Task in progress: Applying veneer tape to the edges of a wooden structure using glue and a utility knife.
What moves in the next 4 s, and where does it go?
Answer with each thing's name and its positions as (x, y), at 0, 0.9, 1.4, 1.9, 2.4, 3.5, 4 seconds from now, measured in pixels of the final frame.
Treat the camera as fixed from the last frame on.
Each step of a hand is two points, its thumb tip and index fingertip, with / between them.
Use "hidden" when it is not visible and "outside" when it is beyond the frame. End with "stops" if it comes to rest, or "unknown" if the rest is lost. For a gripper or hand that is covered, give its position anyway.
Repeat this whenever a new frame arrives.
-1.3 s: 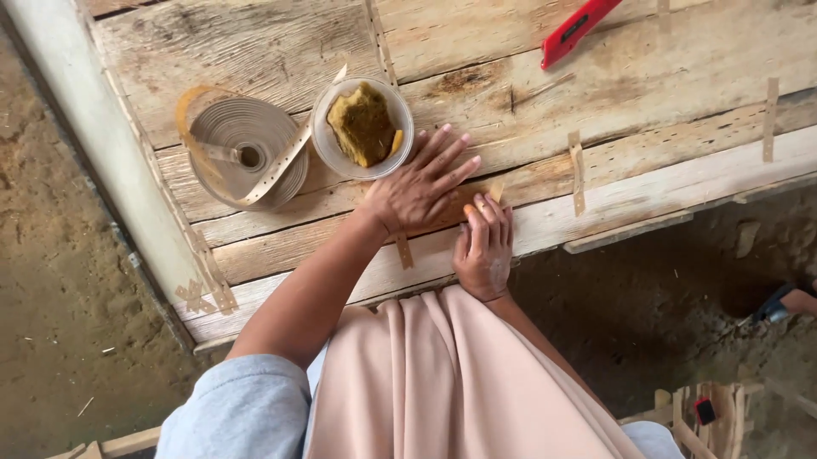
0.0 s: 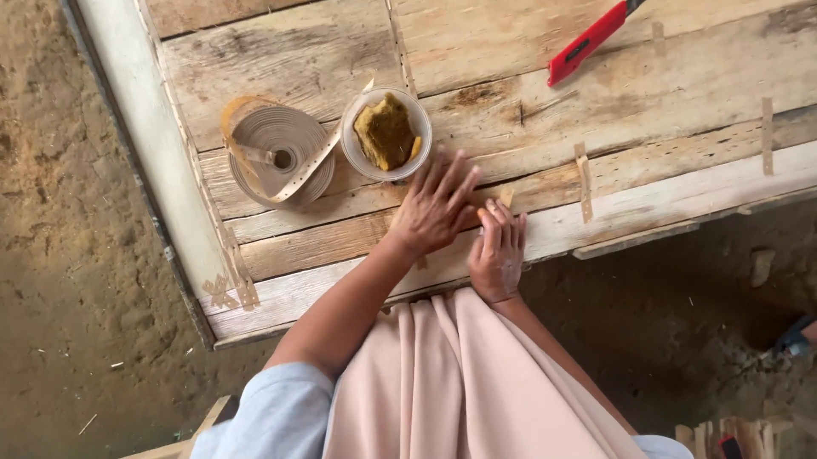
short strip of brown veneer tape: (506, 199) (412, 280) (430, 293) (412, 384) (370, 334) hidden hidden
clear plastic cup with yellow sponge: (386, 134) (386, 134) (386, 134) (386, 134) (386, 134) (380, 114) (319, 111)
left hand: (476, 206)/(482, 169) (404, 290)/(399, 255) (421, 298)/(426, 286) (390, 360)/(366, 305) (381, 341)/(345, 283) (228, 139)/(112, 78) (141, 134)/(109, 101)
right hand: (485, 227)/(479, 210) (428, 285)/(421, 252) (444, 292)/(461, 274) (432, 376)/(444, 349) (377, 342)/(363, 327) (409, 117)/(413, 108) (357, 110)/(362, 97)

